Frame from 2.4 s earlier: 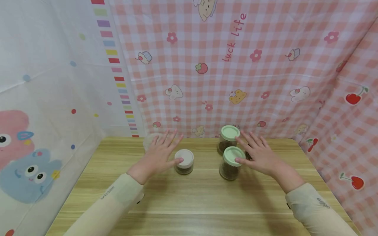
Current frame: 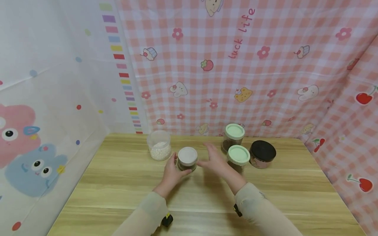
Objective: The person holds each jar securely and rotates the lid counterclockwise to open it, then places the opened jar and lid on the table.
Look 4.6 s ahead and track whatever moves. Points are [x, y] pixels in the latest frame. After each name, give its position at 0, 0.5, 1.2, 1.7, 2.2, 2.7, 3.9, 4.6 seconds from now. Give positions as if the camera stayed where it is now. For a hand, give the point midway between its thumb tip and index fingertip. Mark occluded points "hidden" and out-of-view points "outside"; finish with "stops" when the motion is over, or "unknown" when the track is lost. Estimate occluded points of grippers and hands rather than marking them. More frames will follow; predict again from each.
small glass jar of coffee beans: [187, 164] [188, 164] [188, 164] [191, 169] [194, 175] [198, 183] [206, 194] [205, 194]
white screw lid: [187, 155] [188, 155] [188, 156] [190, 161] [194, 168] [198, 177] [206, 187] [206, 187]
left hand: [182, 159] [184, 159] [185, 159] [188, 164] [191, 170] [195, 178] [202, 189] [204, 188]
right hand: [198, 151] [196, 156] [190, 159] [194, 165] [197, 173] [201, 181] [208, 192] [205, 184]

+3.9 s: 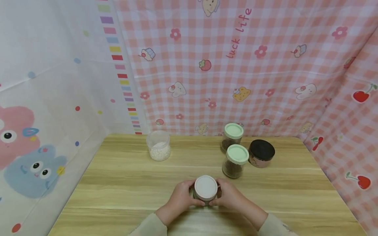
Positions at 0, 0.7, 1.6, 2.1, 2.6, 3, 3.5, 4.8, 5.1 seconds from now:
right hand: [208, 191] [205, 183] [201, 185] [201, 185] [201, 185] [200, 186] [200, 183] [200, 184] [197, 187]

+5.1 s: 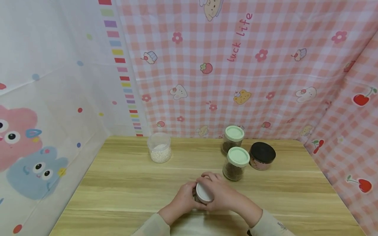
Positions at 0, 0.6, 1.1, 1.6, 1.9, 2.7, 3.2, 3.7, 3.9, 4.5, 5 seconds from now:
white screw lid: [205, 191] [205, 190] [205, 190] [205, 191] [205, 189] [206, 189] [210, 188] [225, 191] [227, 193] [226, 194] [228, 196]
right hand: [198, 189] [198, 188] [199, 186] [199, 187] [201, 184] [201, 188] [207, 185] [221, 187] [223, 188] [224, 189] [226, 192]

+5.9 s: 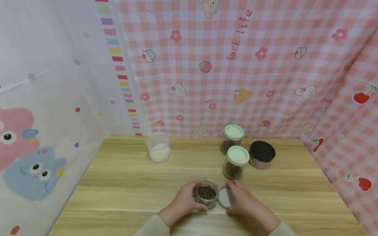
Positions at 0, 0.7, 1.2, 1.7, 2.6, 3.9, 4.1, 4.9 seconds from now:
small glass jar of coffee beans: [206, 193] [206, 194] [200, 192] [190, 189] [166, 183] [130, 177] [125, 177] [115, 175]
white screw lid: [226, 197] [225, 197] [220, 194] [210, 193] [186, 185] [151, 180] [147, 179] [136, 179]
left hand: [204, 191] [203, 190] [198, 189] [188, 187] [165, 180] [131, 175] [128, 175] [117, 175]
right hand: [223, 194] [223, 194] [218, 192] [209, 191] [185, 183] [154, 178] [151, 177] [140, 177]

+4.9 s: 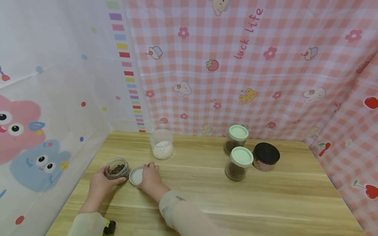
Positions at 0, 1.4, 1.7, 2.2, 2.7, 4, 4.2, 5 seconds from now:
clear plastic jar of white pieces: [162, 146] [162, 146] [162, 146] [162, 146] [162, 146] [166, 149] [168, 152] [177, 162]
translucent plastic lid: [161, 138] [161, 138] [161, 138] [161, 138] [161, 138] [166, 142] [167, 145] [176, 156]
left hand: [120, 170] [119, 169] [116, 165] [127, 151] [149, 145] [160, 146] [163, 150] [170, 160]
right hand: [143, 174] [140, 174] [150, 174] [178, 160] [183, 143] [171, 145] [173, 148] [181, 159]

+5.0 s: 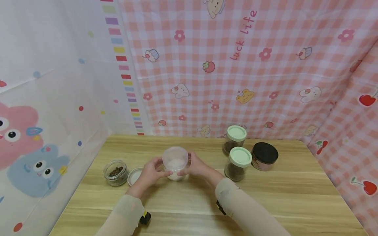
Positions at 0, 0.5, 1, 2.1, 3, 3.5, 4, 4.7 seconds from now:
clear plastic jar of white pieces: [176, 164] [182, 172] [191, 180] [208, 193] [207, 194] stops
translucent plastic lid: [175, 158] [182, 166] [191, 175] [208, 187] [208, 187] [207, 188] stops
left hand: [170, 163] [175, 170] [184, 176] [200, 187] [205, 189] stops
right hand: [181, 161] [185, 167] [193, 176] [209, 190] [206, 185] [204, 186] [202, 183] [193, 185]

